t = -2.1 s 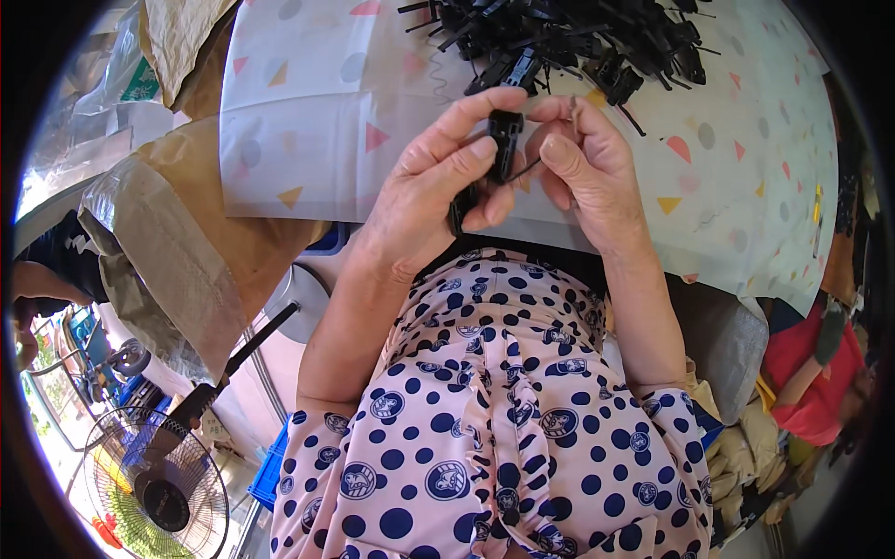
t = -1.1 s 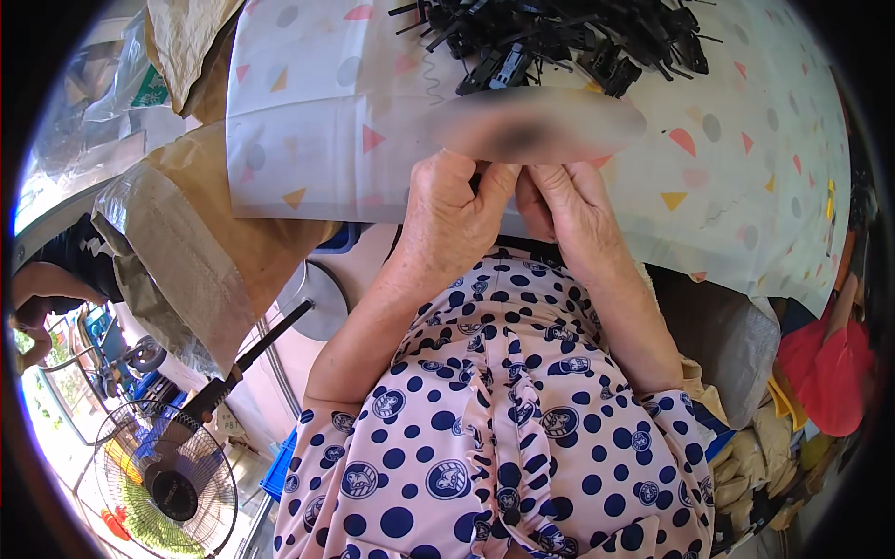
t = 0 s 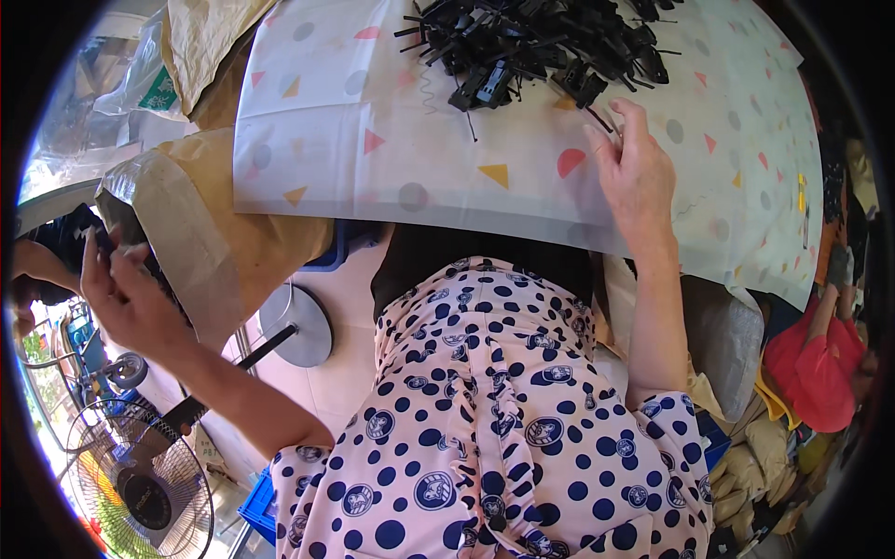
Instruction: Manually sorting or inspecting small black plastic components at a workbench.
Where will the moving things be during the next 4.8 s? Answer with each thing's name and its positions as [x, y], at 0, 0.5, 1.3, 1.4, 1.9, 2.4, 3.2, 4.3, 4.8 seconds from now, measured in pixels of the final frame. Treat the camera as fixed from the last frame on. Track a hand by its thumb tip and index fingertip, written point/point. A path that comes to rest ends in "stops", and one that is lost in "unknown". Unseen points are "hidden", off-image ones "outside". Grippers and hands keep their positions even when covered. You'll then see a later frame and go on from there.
small metal trimming blade: hidden hidden [515, 169] [508, 169] [498, 164] [546, 190] [541, 200] [476, 201] [472, 189]
black plastic component: [587, 89] [597, 98] [495, 152] [490, 156] [487, 172] [432, 209] [479, 251] [449, 207] [455, 192]
left hand: [120, 251]/[103, 228] [221, 199]/[197, 158] [510, 180]/[503, 149] [501, 181]/[498, 150] [486, 183]/[488, 153] [437, 198]/[450, 141] [474, 233]/[500, 186] [460, 216]/[465, 172] [461, 205]/[466, 163]
right hand: [591, 133]/[604, 108] [623, 147]/[617, 149] [526, 170]/[517, 171] [514, 172]/[506, 173] [501, 175]/[497, 173] [515, 198]/[502, 188] [508, 218]/[508, 183] [486, 200]/[458, 193] [474, 190]/[456, 175]

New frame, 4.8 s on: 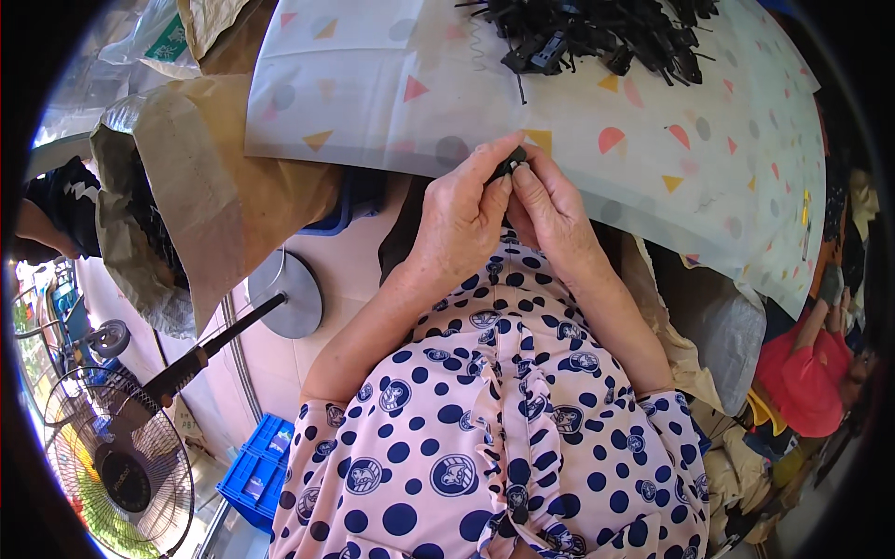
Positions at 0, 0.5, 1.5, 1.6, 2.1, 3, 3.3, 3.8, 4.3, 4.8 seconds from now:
small metal trimming blade: [515, 165] [533, 163] [571, 161] [570, 164] [560, 171] [514, 166] [535, 162] [581, 181] [554, 187] [500, 191]
black plastic component: [509, 164] [486, 142] hidden hidden hidden hidden hidden [478, 244] hidden hidden
black plastic component: hidden hidden [530, 148] [533, 153] [505, 163] [509, 173] [506, 156] [514, 188] [516, 202] [487, 188]
left hand: [501, 179]/[512, 138] [488, 159]/[496, 116] [523, 179]/[508, 122] [524, 181]/[520, 127] [515, 185]/[517, 135] [502, 187]/[516, 148] [505, 178]/[510, 138] [505, 185]/[519, 145] [524, 219]/[534, 178] [494, 206]/[497, 183]
right hand: [519, 165]/[497, 149] [557, 100]/[559, 76] [549, 164]/[551, 197] [549, 167]/[551, 199] [567, 177]/[536, 186] [519, 174]/[504, 152] [530, 172]/[516, 152] [557, 187]/[540, 177] [528, 197]/[524, 196] [506, 199]/[496, 198]

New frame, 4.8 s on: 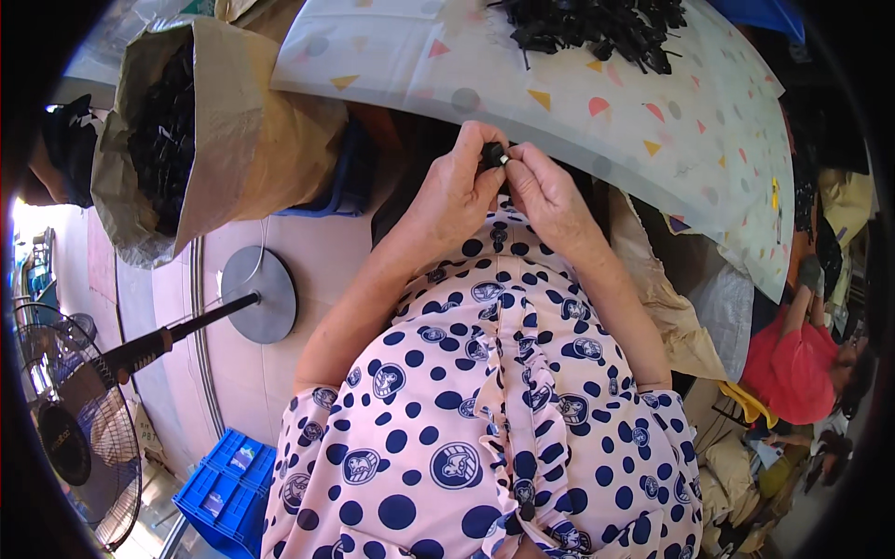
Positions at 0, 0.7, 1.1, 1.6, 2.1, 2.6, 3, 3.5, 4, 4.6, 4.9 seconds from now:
small metal trimming blade: [505, 159] hidden hidden [587, 70] [534, 139] [518, 170] [517, 160] [565, 153] [556, 153] [532, 164] [529, 157]
black plastic component: [492, 155] [276, 52] [176, 99] hidden hidden hidden hidden hidden hidden hidden hidden
black plastic component: hidden hidden [598, 58] [565, 79] [508, 149] [506, 169] [510, 161] [510, 159] [525, 171] [518, 158] [521, 155]
left hand: [498, 173]/[503, 150] [307, 59]/[291, 34] [179, 102]/[177, 85] [489, 139]/[468, 44] [523, 172]/[518, 132] [508, 180]/[511, 159] [509, 174]/[514, 147] [504, 153]/[518, 123] [529, 189]/[545, 154] [523, 179]/[527, 139] [519, 173]/[530, 135]
right hand: [511, 164]/[499, 168] [566, 94]/[566, 80] [609, 67]/[602, 48] [573, 78]/[571, 86] [537, 143]/[517, 147] [523, 174]/[511, 180] [522, 167]/[510, 166] [545, 158]/[533, 149] [532, 165]/[517, 150] [546, 164]/[516, 149] [536, 159]/[513, 151]

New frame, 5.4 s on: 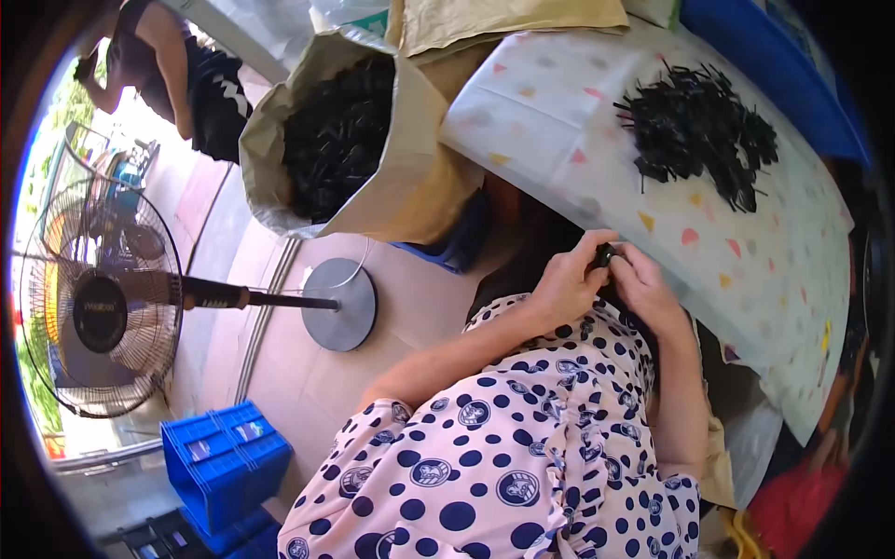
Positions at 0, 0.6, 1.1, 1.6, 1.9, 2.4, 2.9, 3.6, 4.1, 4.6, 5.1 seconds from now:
small metal trimming blade: hidden hidden hidden [672, 220] [651, 259] [628, 260] [620, 256] [652, 265] [651, 265] [625, 270] [602, 261]
black plastic component: [603, 256] [590, 293] hidden hidden hidden hidden hidden [571, 279] [581, 314] hidden hidden
black plastic component: hidden hidden [676, 137] [649, 227] [629, 263] [619, 257] [610, 260] [602, 241] [626, 276] [611, 267] [595, 260]
left hand: [597, 266]/[607, 236] [601, 266]/[601, 275] [595, 230]/[594, 195] [642, 257]/[645, 209] [631, 278]/[633, 253] [621, 275]/[627, 250] [610, 268]/[624, 248] [598, 240]/[605, 221] [622, 280]/[634, 257] [612, 284]/[621, 258] [593, 273]/[597, 249]
right hand: [615, 252]/[605, 243] [660, 167]/[658, 154] [687, 118]/[689, 141] [652, 221]/[651, 231] [635, 258]/[631, 267] [634, 262]/[618, 251] [622, 260]/[612, 246] [636, 269]/[628, 259] [636, 270]/[632, 273] [629, 274]/[616, 285] [603, 267]/[594, 265]

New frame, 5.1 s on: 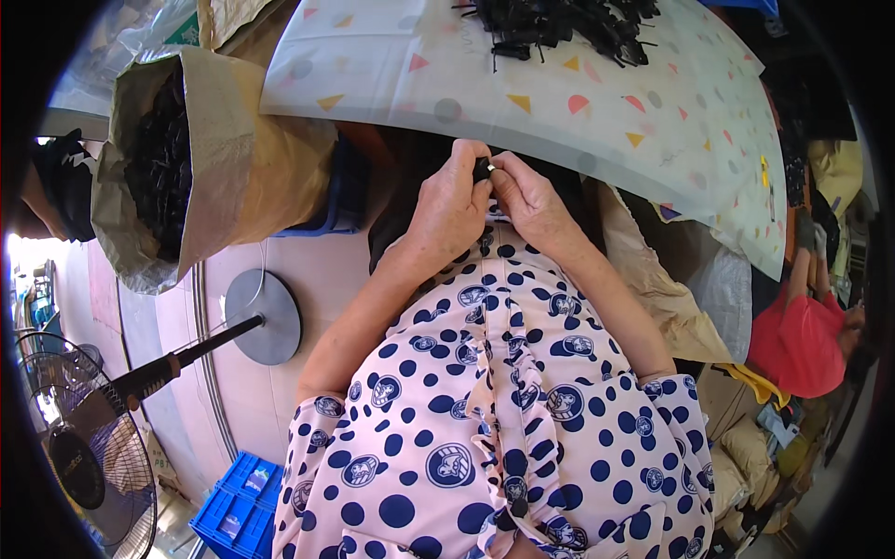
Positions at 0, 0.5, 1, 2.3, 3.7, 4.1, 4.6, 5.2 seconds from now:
small metal trimming blade: [491, 168] hidden hidden [500, 178] [546, 165] [516, 163] stops
black plastic component: [481, 169] [137, 116] hidden hidden hidden hidden hidden hidden
black plastic component: [512, 52] [513, 51] [515, 61] [492, 179] [520, 178] [502, 164] [501, 170] [513, 158]
left hand: [484, 184]/[480, 157] [157, 109]/[141, 98] [228, 65]/[223, 47] [494, 191]/[494, 164] [514, 187]/[529, 162] [503, 181]/[507, 149] [500, 182]/[510, 148] [506, 175]/[513, 140]
right hand: [493, 174]/[483, 175] [525, 63]/[530, 43] [530, 80]/[527, 56] [506, 184]/[501, 185] [525, 174]/[510, 175] [527, 162]/[500, 158] [511, 166]/[492, 156] [519, 166]/[497, 155]

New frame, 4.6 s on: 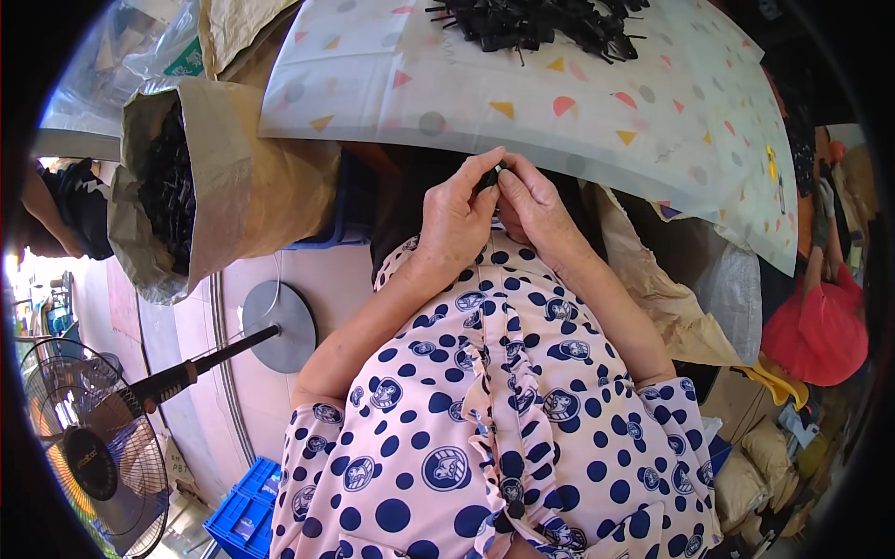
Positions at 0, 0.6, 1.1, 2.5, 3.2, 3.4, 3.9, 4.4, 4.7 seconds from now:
small metal trimming blade: [498, 169] [502, 168] [494, 164] [554, 120] [516, 155] [511, 156] [498, 154] [537, 153] [536, 146]
black plastic component: [488, 177] [495, 165] [484, 165] hidden hidden hidden hidden hidden [471, 224]
black plastic component: hidden hidden hidden [510, 127] [506, 154] [501, 156] [489, 161] [469, 146] [502, 165]
left hand: [492, 189]/[500, 155] [497, 182]/[502, 147] [488, 177]/[489, 145] [518, 154]/[508, 109] [507, 175]/[508, 142] [503, 176]/[506, 145] [486, 171]/[495, 138] [473, 153]/[469, 120] [498, 169]/[503, 138]
right hand: [501, 173]/[484, 164] [509, 172]/[487, 163] [502, 163]/[487, 157] [532, 126]/[527, 129] [524, 153]/[505, 142] [516, 159]/[500, 146] [499, 158]/[483, 149] [516, 159]/[503, 156] [519, 153]/[512, 155]

